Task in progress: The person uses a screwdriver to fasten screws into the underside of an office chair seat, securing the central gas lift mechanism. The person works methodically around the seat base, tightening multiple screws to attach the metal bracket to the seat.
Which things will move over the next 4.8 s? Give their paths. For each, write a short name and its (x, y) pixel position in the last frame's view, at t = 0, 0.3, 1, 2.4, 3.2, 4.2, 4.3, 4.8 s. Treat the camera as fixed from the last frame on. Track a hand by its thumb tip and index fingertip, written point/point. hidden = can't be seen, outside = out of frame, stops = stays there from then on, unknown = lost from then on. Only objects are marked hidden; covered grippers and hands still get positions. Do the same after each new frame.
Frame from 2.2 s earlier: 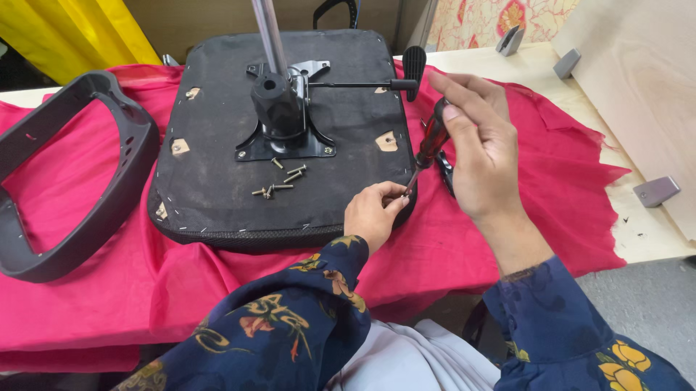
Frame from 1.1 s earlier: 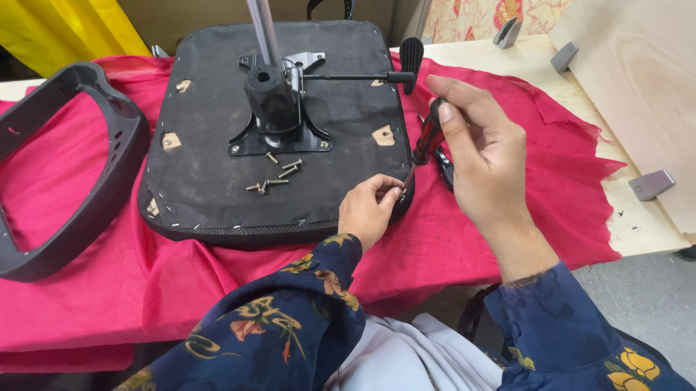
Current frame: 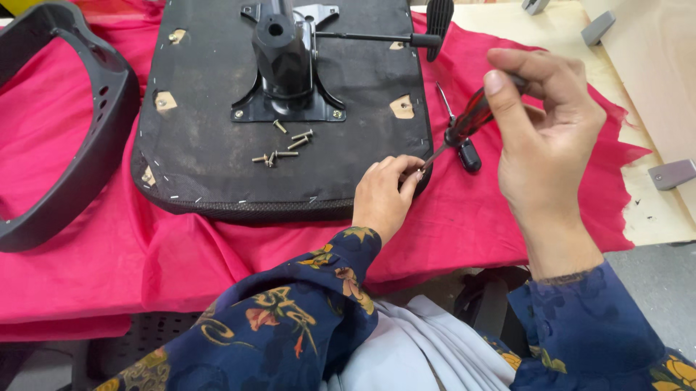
red and black screwdriver: (465, 124) (459, 116) (459, 109) (477, 97) (468, 121) (472, 140) (472, 141) (478, 138)
right hand: (490, 71)/(493, 52) (500, 78)/(485, 47) (479, 61)/(472, 46) (513, 54)/(502, 31) (472, 69)/(471, 52) (497, 87)/(489, 64) (489, 96)/(487, 72) (515, 86)/(507, 55)

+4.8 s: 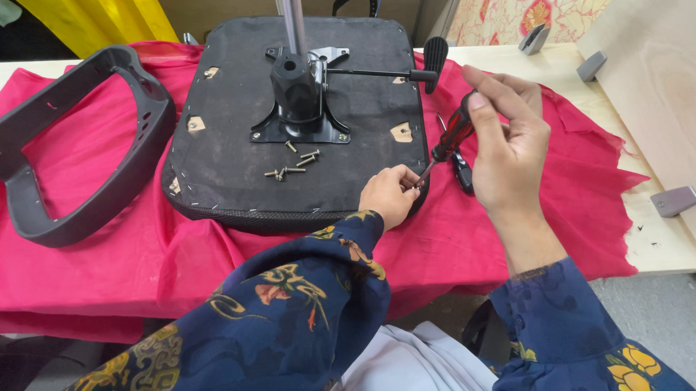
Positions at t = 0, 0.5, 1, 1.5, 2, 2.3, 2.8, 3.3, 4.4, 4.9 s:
red and black screwdriver: (450, 141) (437, 142) (437, 137) (445, 132) (446, 134) (449, 131) (449, 139) (442, 143) (436, 132) (447, 137)
right hand: (476, 97)/(469, 73) (458, 114)/(443, 86) (457, 111)/(446, 86) (467, 106)/(458, 76) (468, 104)/(459, 74) (477, 101)/(468, 70) (464, 110)/(467, 86) (461, 102)/(457, 88) (461, 102)/(452, 72) (474, 96)/(473, 72)

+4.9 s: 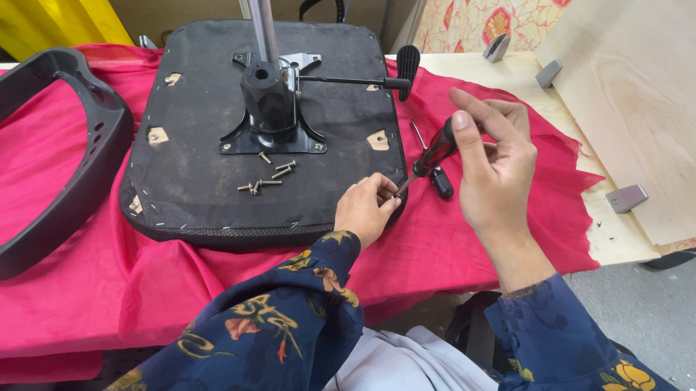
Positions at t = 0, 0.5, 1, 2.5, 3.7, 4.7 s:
left hand: (397, 201)/(391, 194) (394, 199)/(398, 192) (396, 201)/(390, 196) (367, 192)/(370, 164) (342, 191)/(317, 156) (341, 192)/(316, 157)
right hand: (458, 114)/(455, 90) (461, 114)/(450, 83) (463, 120)/(448, 92) (472, 120)/(459, 89) (457, 116)/(448, 91) (468, 129)/(456, 97)

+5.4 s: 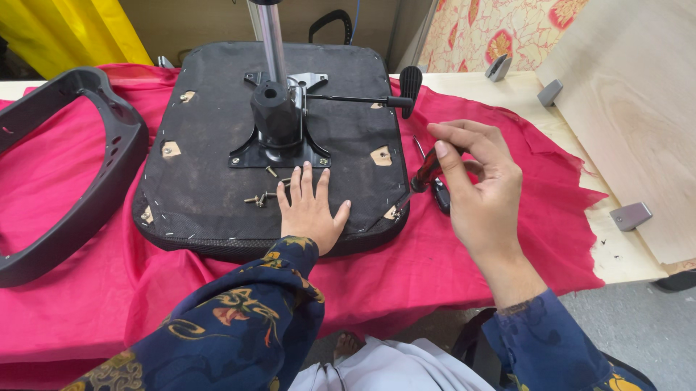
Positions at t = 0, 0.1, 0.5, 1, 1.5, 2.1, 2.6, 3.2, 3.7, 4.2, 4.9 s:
left hand: (346, 203)/(322, 169) (346, 204)/(322, 169) (346, 204)/(322, 169) (347, 204)/(322, 168) (347, 204)/(322, 168) (348, 204)/(322, 169) (348, 204)/(322, 169) (347, 203)/(321, 168) (348, 202)/(322, 166) (354, 207)/(323, 166) (315, 194)/(285, 158)
right hand: (441, 144)/(434, 125) (434, 147)/(434, 124) (443, 147)/(435, 124) (456, 145)/(448, 128) (450, 154)/(446, 130) (458, 158)/(446, 138) (449, 148)/(439, 128) (440, 129)/(433, 107) (443, 139)/(440, 107) (457, 147)/(449, 116) (457, 136)/(446, 116)

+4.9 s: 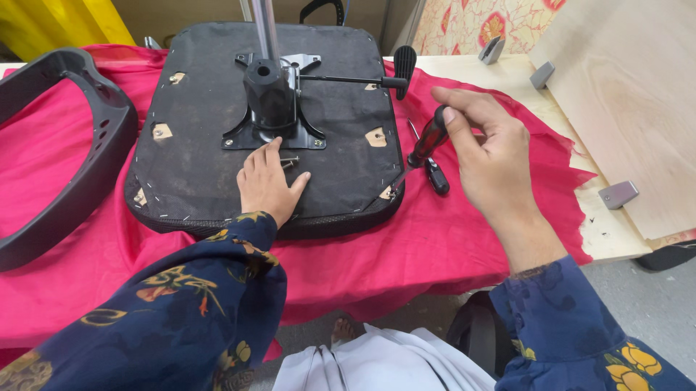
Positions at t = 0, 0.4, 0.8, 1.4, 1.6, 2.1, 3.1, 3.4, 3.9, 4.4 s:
red and black screwdriver: (427, 142) (415, 136) (414, 135) (422, 139) (423, 142) (420, 143) (414, 146) (412, 142) stops
small metal screw: (390, 192) (388, 184) (386, 183) (385, 185) (386, 186) (386, 186) (380, 189) (379, 185) (377, 185) (383, 182)
left hand: (307, 175)/(276, 139) (299, 174)/(285, 156) (297, 173)/(285, 156) (289, 177)/(284, 157) (289, 177)/(283, 156) (290, 171)/(283, 163) (292, 171)/(281, 164) (292, 171)/(281, 164) (290, 168)/(282, 163) (291, 165)/(285, 160)
right hand: (447, 108)/(436, 89) (430, 100)/(416, 79) (432, 104)/(421, 82) (445, 105)/(430, 86) (438, 109)/(433, 93) (432, 112)/(428, 94) (430, 116)/(423, 97) (432, 116)/(421, 94) stops

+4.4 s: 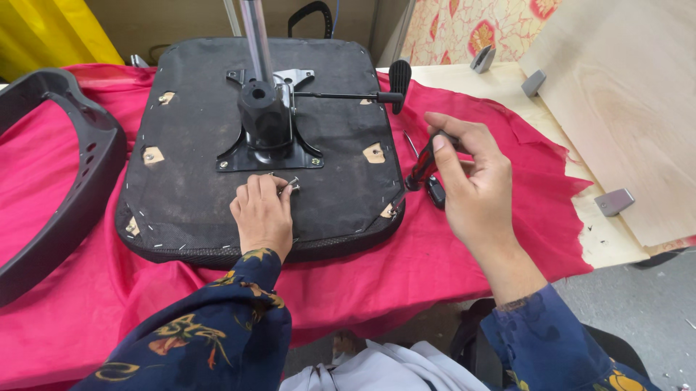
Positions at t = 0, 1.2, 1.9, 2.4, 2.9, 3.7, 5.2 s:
red and black screwdriver: (423, 166) (423, 174) (426, 173) (430, 171) (436, 188) (429, 182) (423, 177)
right hand: (440, 139)/(430, 117) (432, 138)/(436, 130) (441, 144)/(458, 132) (467, 143)/(451, 127) (451, 150)/(461, 149) (443, 142)/(448, 136) (436, 139)/(444, 135)

